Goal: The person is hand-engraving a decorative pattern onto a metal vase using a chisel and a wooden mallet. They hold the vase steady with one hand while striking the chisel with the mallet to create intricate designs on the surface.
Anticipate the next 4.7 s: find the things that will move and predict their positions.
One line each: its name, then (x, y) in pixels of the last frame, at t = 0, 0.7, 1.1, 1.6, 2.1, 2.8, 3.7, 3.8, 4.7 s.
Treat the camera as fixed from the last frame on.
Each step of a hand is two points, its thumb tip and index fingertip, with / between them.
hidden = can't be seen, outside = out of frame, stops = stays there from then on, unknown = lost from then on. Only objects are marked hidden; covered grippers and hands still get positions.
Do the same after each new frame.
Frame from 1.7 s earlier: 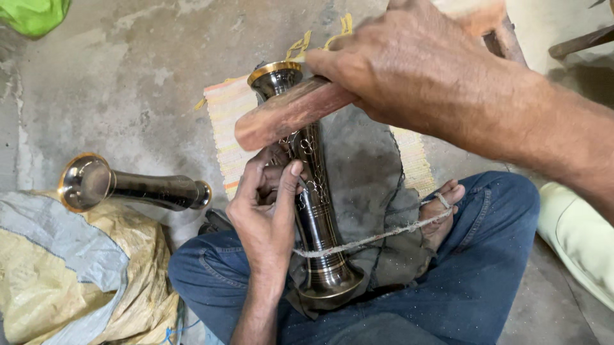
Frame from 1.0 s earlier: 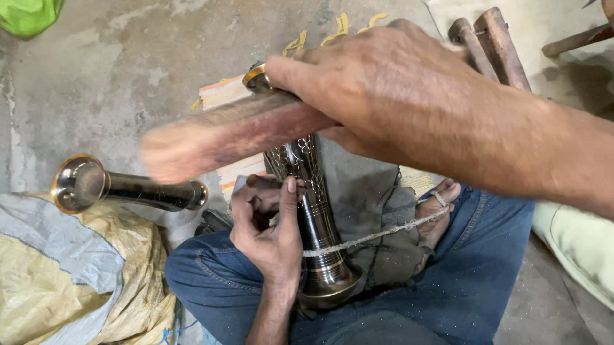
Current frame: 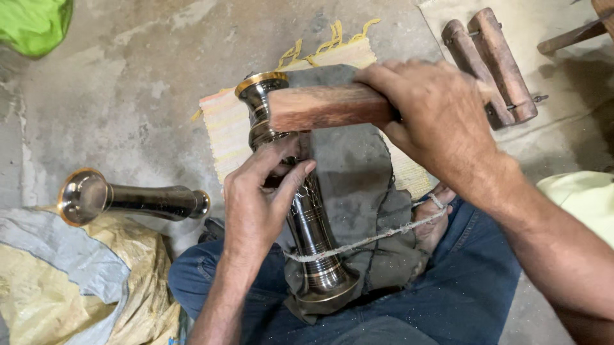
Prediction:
wooden mallet stick: (369, 103) (376, 102) (338, 85) (336, 102) (372, 119) (383, 285) (257, 74) (250, 55) (286, 74)
small metal chisel: (296, 155) (299, 147) (284, 163) (283, 161) (299, 155) (207, 186) (236, 154) (231, 151) (251, 147)
left hand: (308, 166)/(292, 136) (310, 166)/(294, 136) (298, 171)/(275, 150) (299, 170)/(277, 153) (316, 164)/(300, 137) (215, 184)/(206, 170) (250, 164)/(235, 144) (248, 164)/(235, 147) (265, 164)/(250, 135)
right hand: (379, 111)/(367, 78) (379, 118)/(388, 100) (357, 108)/(357, 86) (347, 110)/(354, 91) (386, 133)/(385, 112) (375, 297)/(337, 299) (264, 75)/(247, 55) (256, 63)/(249, 40) (306, 104)/(301, 77)

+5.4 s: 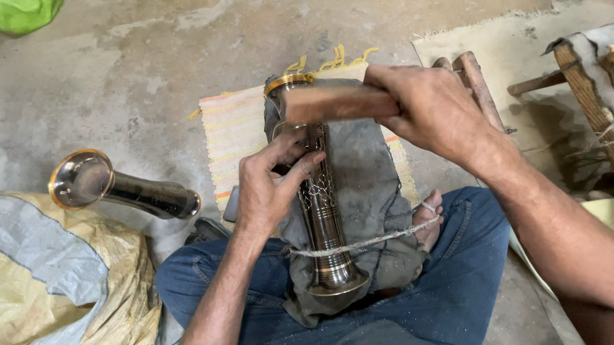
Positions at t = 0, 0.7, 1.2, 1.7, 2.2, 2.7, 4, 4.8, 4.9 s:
wooden mallet stick: (369, 102) (370, 119) (380, 159) (368, 282) (424, 100) (386, 90) (386, 109) (408, 164) (427, 149)
small metal chisel: (311, 140) (321, 142) (303, 154) (294, 131) (337, 136) (311, 131) (315, 131) (356, 147) (359, 147)
left hand: (319, 157)/(306, 130) (324, 166)/(317, 136) (310, 166)/(306, 139) (306, 152)/(293, 123) (335, 154)/(336, 123) (319, 148)/(304, 118) (332, 140)/(318, 112) (349, 163)/(358, 140) (350, 163)/(359, 140)
right hand: (379, 113)/(377, 86) (381, 141)/(385, 121) (398, 161)/(397, 158) (383, 299)/(364, 251) (407, 123)/(420, 99) (388, 106)/(398, 82) (394, 118)/(404, 101) (410, 171)/(420, 155) (407, 170)/(418, 158)

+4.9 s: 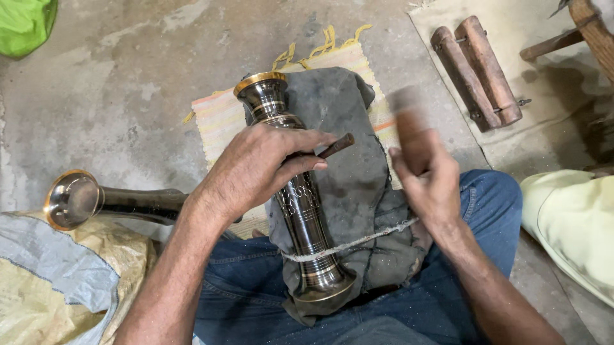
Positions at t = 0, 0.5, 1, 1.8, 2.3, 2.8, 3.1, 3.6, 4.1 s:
wooden mallet stick: (417, 139) (407, 58) (314, 90) (347, 76) (387, 141) (392, 147) (376, 106) (334, 84) (326, 104)
small metal chisel: (331, 149) (294, 142) (264, 154) (293, 138) (328, 140) (328, 147) (311, 138) (278, 148) (260, 179)
left hand: (322, 168)/(332, 141) (303, 160)/(293, 127) (282, 158)/(263, 136) (304, 156)/(283, 128) (325, 161)/(324, 131) (321, 169)/(323, 140) (311, 158)/(304, 129) (292, 159)/(275, 136) (274, 178)/(254, 177)
right hand: (398, 163)/(408, 150) (378, 99)/(399, 74) (339, 83)/(330, 68) (358, 101)/(370, 75) (388, 150)/(399, 133) (390, 156)/(404, 147) (390, 129)/(402, 117) (353, 93)/(347, 65) (320, 105)/(299, 86)

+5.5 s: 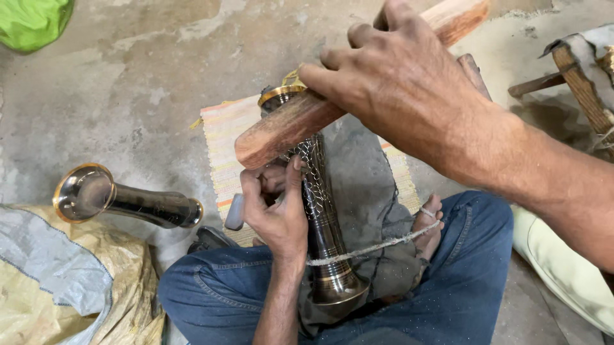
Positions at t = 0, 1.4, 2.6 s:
wooden mallet stick: (360, 84) (394, 97) (437, 173)
small metal chisel: (283, 163) (331, 134) (363, 167)
left hand: (295, 160)/(273, 158) (335, 154)/(324, 123) (351, 184)/(362, 160)
right hand: (331, 90)/(323, 72) (390, 124)/(397, 100) (408, 170)/(422, 166)

